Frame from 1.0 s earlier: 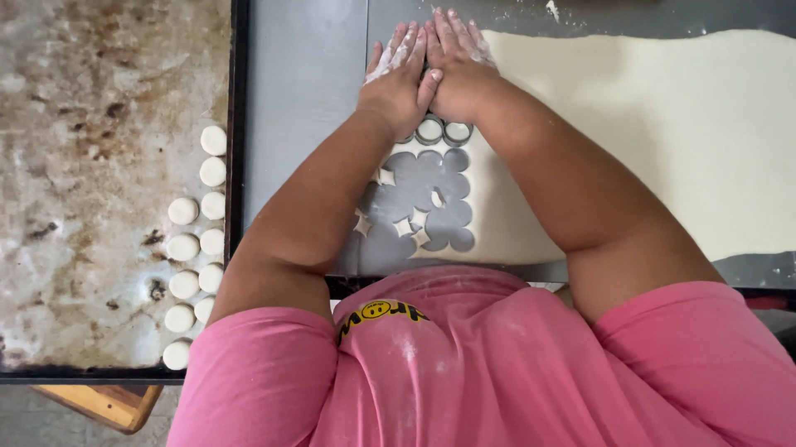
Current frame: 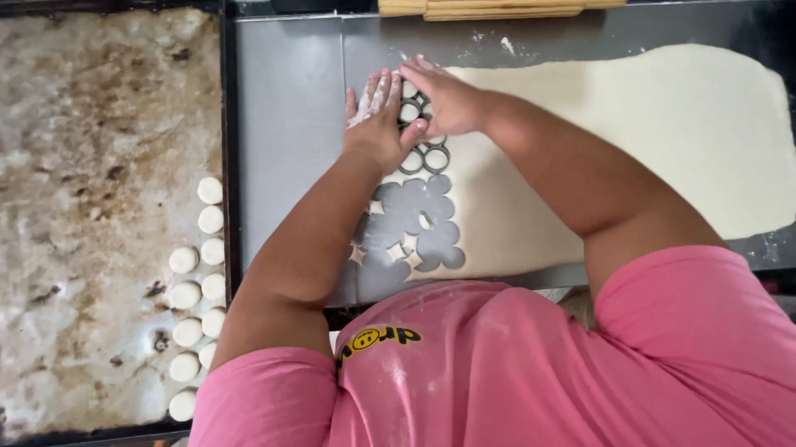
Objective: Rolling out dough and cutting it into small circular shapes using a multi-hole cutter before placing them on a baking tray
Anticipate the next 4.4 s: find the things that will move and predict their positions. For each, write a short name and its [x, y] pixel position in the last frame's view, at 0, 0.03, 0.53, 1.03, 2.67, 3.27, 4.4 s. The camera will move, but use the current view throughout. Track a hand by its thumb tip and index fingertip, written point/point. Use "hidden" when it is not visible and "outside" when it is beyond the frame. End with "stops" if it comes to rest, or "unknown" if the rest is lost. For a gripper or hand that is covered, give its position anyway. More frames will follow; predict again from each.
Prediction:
wooden rolling pin: [501, 7] [501, 7] [512, 1] [477, 116] [419, 92] [422, 156] [412, 95]
left hand: [431, 122]/[400, 76] [433, 124]/[399, 76] [443, 135]/[402, 76] [377, 101]/[336, 45] [354, 65]/[313, 37] [372, 212]/[321, 135] [348, 62]/[305, 61]
right hand: [420, 124]/[405, 62] [427, 118]/[407, 59] [553, 43]/[559, 1] [506, 136]/[493, 97] unknown

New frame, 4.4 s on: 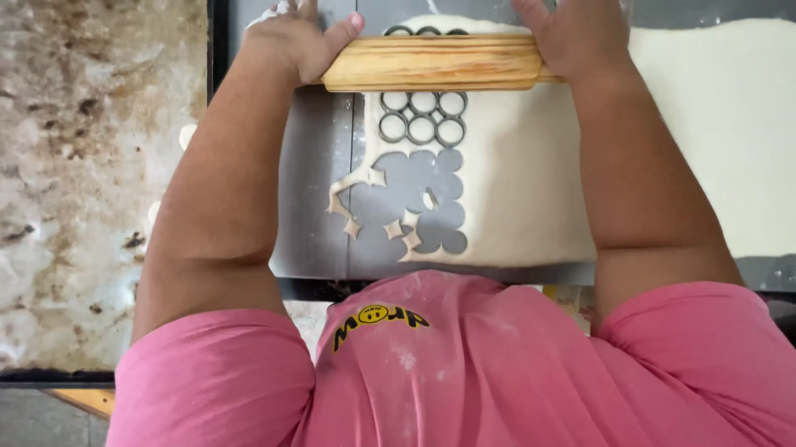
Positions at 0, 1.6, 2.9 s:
wooden rolling pin: [435, 63] [437, 20] outside
left hand: [363, 16]/[313, 7] outside [384, 67]/[364, 50]
right hand: [515, 9]/[557, 18] outside [612, 16]/outside

